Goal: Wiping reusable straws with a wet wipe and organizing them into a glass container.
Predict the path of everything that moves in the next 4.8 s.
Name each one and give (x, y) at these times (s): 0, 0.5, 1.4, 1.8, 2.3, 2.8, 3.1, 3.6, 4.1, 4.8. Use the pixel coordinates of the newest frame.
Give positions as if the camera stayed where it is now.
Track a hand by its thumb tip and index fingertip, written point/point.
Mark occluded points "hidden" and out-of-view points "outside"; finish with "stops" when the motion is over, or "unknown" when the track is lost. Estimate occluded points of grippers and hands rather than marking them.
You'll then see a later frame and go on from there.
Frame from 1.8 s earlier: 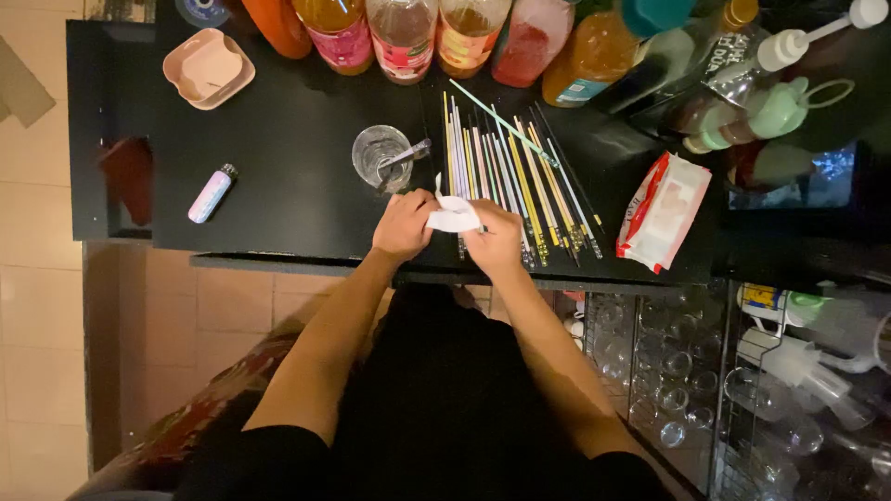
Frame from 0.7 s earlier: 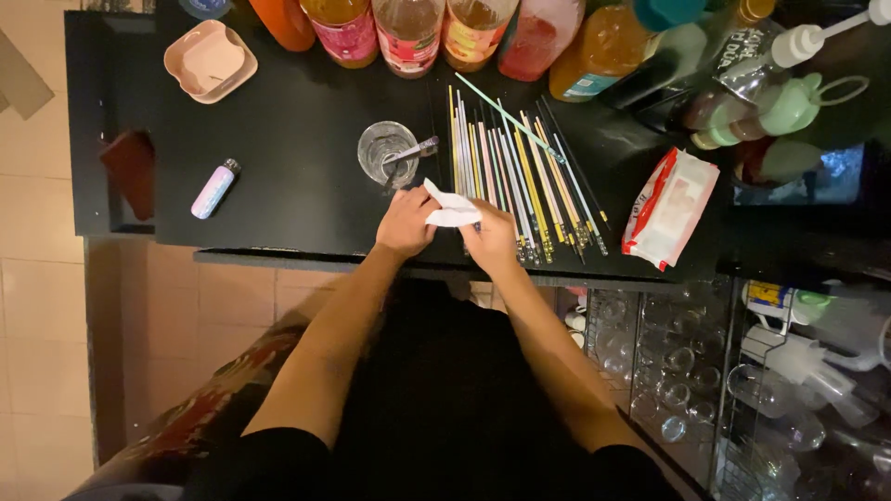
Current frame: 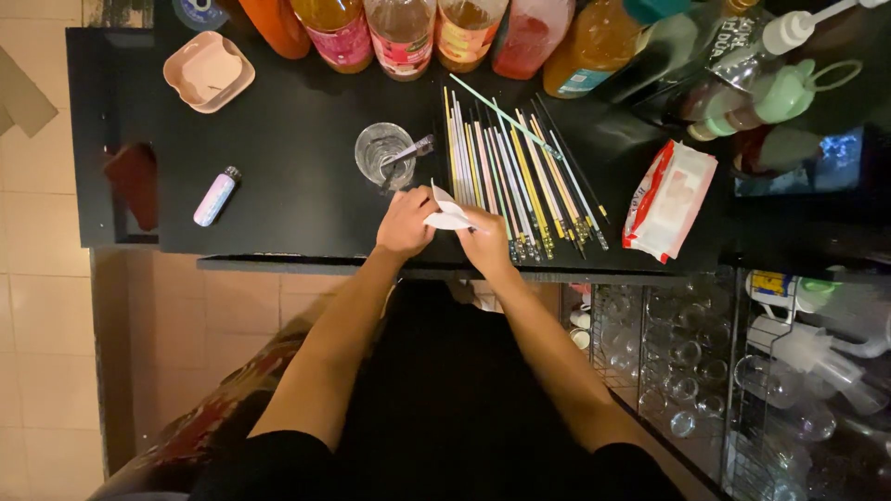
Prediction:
white wet wipe: (447, 213) (561, 229) (532, 231) (503, 224) (488, 219) (474, 231) (459, 230) (472, 240) (456, 229) (454, 221)
lavender straw: hidden (459, 124) (555, 149) stops
black straw: hidden hidden (388, 130) (377, 267) (493, 222) (465, 227) (461, 227) (464, 237) (454, 227) (452, 219)
left hand: (435, 220)/(441, 207) (448, 197)/(443, 195) (384, 156)/(355, 128) (398, 251)/(407, 225) (455, 246)/(452, 239) (439, 235)/(450, 219) (442, 233)/(447, 221) (446, 232)/(443, 225) (438, 234)/(441, 223) (444, 223)/(444, 213)
right hand: (456, 215)/(453, 203) (565, 239)/(568, 227) (544, 233)/(540, 219) (525, 218)/(506, 203) (495, 232)/(492, 213) (474, 234)/(476, 225) (464, 230)/(466, 224) (474, 236)/(477, 227) (459, 235)/(458, 219) (461, 224)/(459, 215)

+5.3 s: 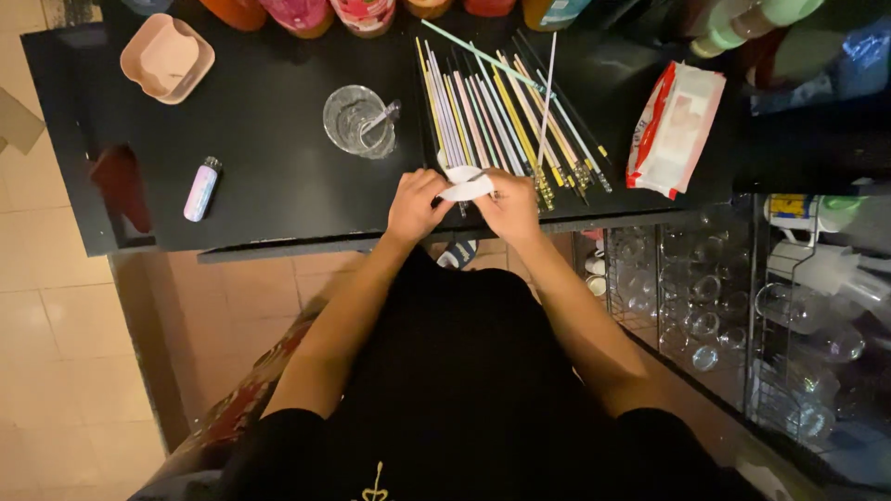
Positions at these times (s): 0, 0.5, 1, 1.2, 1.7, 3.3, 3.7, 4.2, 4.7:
white wet wipe: (466, 184) (517, 166) (565, 193) (540, 208) (534, 208) hidden (238, 255) (118, 254) (81, 238)
black straw: (451, 192) (470, 182) (474, 115) (488, 120) (460, 125) stops
lavender straw: (379, 118) (379, 118) (379, 118) (379, 118) (379, 118) (408, 117) (273, 234) (186, 245) (166, 243)
left hand: (454, 200)/(447, 191) (460, 195)/(451, 190) (465, 175)/(462, 175) (454, 171)/(454, 153) (434, 161)/(398, 121) (398, 279)/(395, 267) (238, 305)/(229, 297) (157, 330)/(144, 321) (149, 315)/(135, 305)
right hand: (476, 186)/(474, 179) (519, 173)/(515, 165) (579, 202)/(579, 187) (554, 215)/(550, 198) (552, 213)/(544, 199) unknown

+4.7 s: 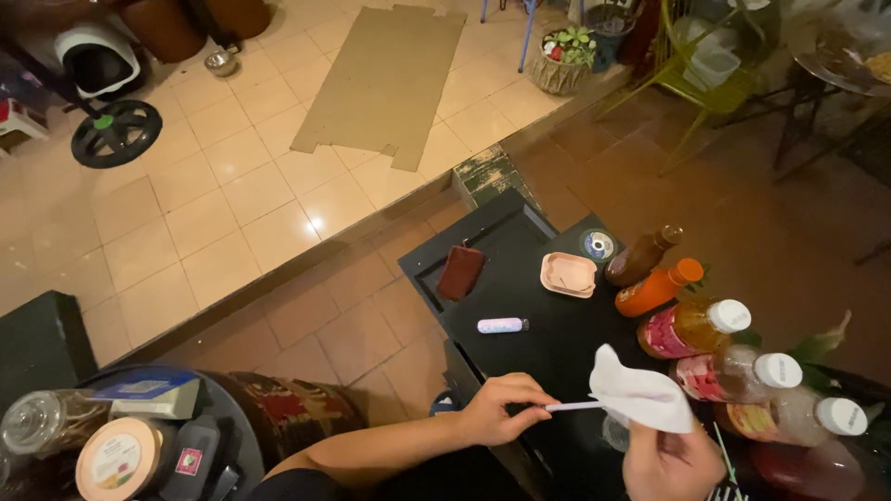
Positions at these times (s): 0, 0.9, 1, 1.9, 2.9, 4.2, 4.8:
white wet wipe: (639, 394) (664, 415) (665, 414) (636, 454) outside (682, 493) (566, 390)
lavender straw: (599, 405) (614, 414) (615, 414) (631, 448) outside (620, 483) (535, 396)
left hand: (545, 416)/(554, 407) (542, 416)/(551, 407) (544, 417)/(552, 408) (587, 463)/(597, 457) outside (593, 474)/(599, 463) (534, 401)/(542, 392)
right hand: (638, 404)/(644, 385) (668, 411)/(664, 398) (663, 408)/(659, 392) (641, 464)/(643, 446) outside (682, 487)/(689, 475) (571, 402)/(571, 389)

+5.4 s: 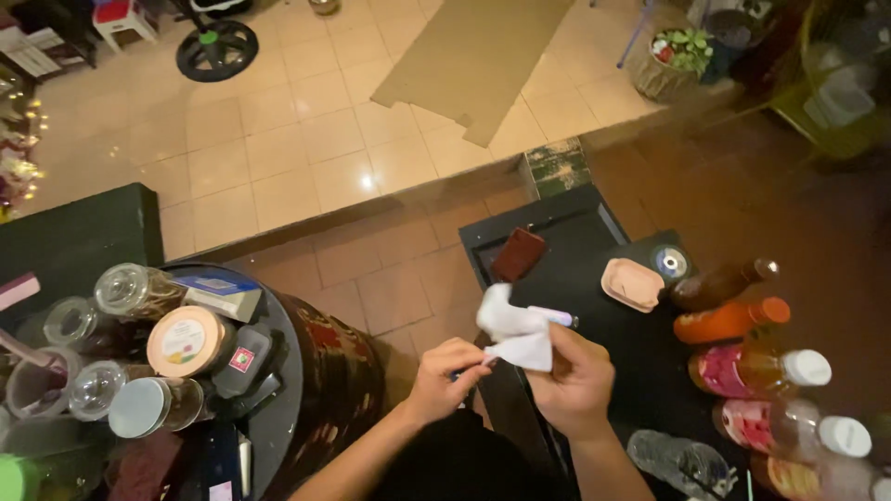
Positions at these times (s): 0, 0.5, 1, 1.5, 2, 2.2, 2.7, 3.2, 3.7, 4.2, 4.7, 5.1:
white wet wipe: (515, 331) (498, 346) (563, 375) (584, 401) (660, 479) outside outside outside outside outside outside outside
lavender straw: (497, 356) (493, 353) (540, 374) (550, 394) (581, 456) outside outside outside outside outside outside outside
left hand: (486, 368)/(490, 357) (481, 363)/(491, 363) (499, 372)/(507, 363) (521, 389)/(529, 379) (550, 432)/(558, 425) (597, 479)/(606, 472) outside outside outside outside outside outside
right hand: (515, 350)/(519, 328) (515, 358)/(512, 348) (571, 376)/(575, 358) (582, 400)/(576, 383) (657, 486)/(657, 476) outside outside outside outside outside outside outside

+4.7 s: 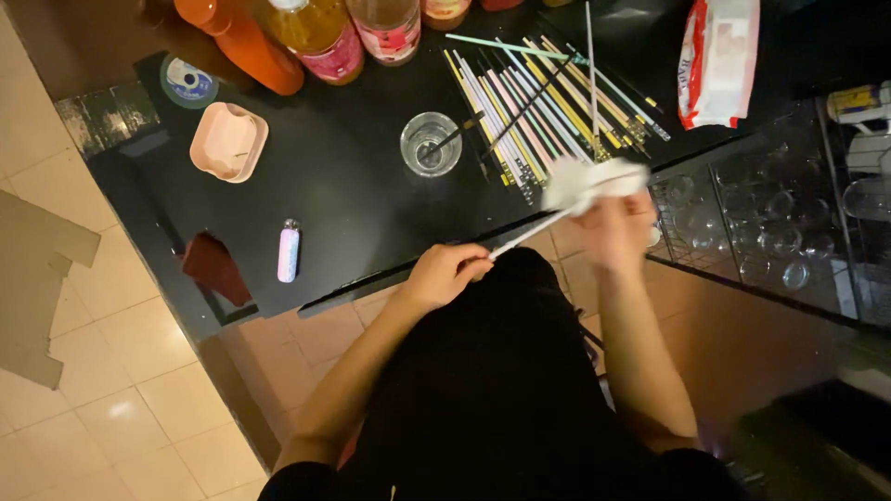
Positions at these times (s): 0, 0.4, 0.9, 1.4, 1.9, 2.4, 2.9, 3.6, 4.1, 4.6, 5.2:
white wet wipe: (592, 182) (668, 167) (643, 150) (637, 138) (548, 170) (490, 207) (459, 208) (471, 216) (471, 229) (455, 221) (452, 221)
lavender straw: (543, 224) (468, 159) (473, 129) stops
black straw: (452, 135) (452, 135) (452, 135) (506, 146) (558, 158) (471, 212) (458, 210) (461, 218) (459, 231) (457, 226) (456, 219)
left hand: (488, 265)/(488, 260) (482, 216)/(482, 216) (521, 154)/(481, 132) (627, 176)/(639, 156) (547, 219)/(554, 211) (456, 215)/(460, 202) (448, 218)/(450, 203) (453, 217)/(457, 205) (450, 215)/(454, 200) (455, 222)/(458, 204) (457, 212)/(458, 202)
right hand: (600, 188)/(599, 179) (694, 162)/(665, 148) (662, 137)/(630, 131) (651, 125)/(619, 121) (559, 168)/(542, 161) (496, 201)/(488, 190) (474, 215)/(462, 203) (479, 215)/(467, 206) (479, 220)/(473, 210) (471, 219)/(456, 210) (464, 216)/(451, 211)

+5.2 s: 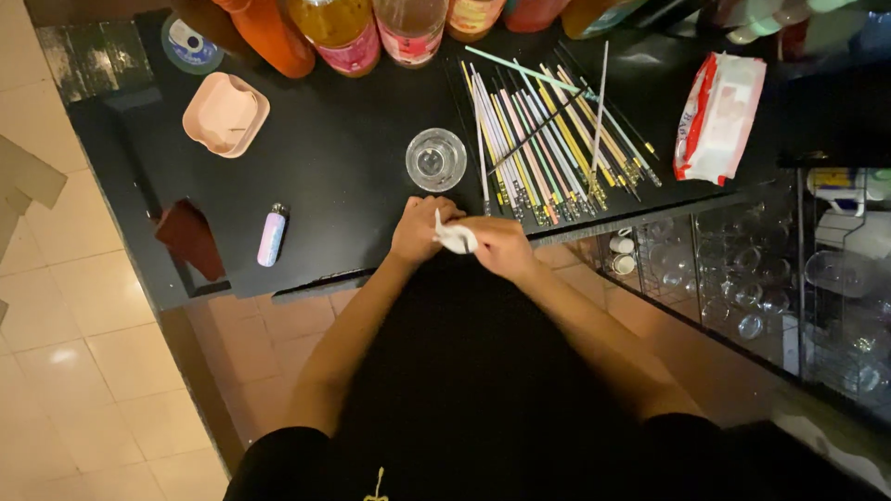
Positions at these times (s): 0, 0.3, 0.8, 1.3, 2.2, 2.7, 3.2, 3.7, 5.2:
white wet wipe: (454, 237) (452, 224) (464, 248) (454, 225) (467, 216) (628, 171) (591, 179) (609, 182) (640, 164)
lavender straw: (480, 146) (480, 146) (480, 146) (480, 146) (480, 146) (480, 146) (480, 146) (480, 146) (421, 223)
black straw: (456, 233) (456, 229) (460, 235) (465, 240) (483, 221) (454, 149) (406, 161) (442, 148) (526, 156)
left hand: (457, 226)/(459, 216) (451, 228)/(457, 216) (460, 221)/(464, 211) (457, 226)/(467, 210) (456, 220)/(460, 206) (393, 224)/(395, 208) (341, 204)/(341, 197) (423, 164)/(414, 150) (442, 265)/(433, 266)
right hand: (466, 233)/(454, 227) (462, 224)/(450, 212) (478, 242)/(462, 231) (469, 229)/(454, 222) (477, 217)/(470, 203) (640, 186)/(646, 168) (600, 183)/(602, 166) (616, 186)/(616, 166) (649, 156)/(635, 141)

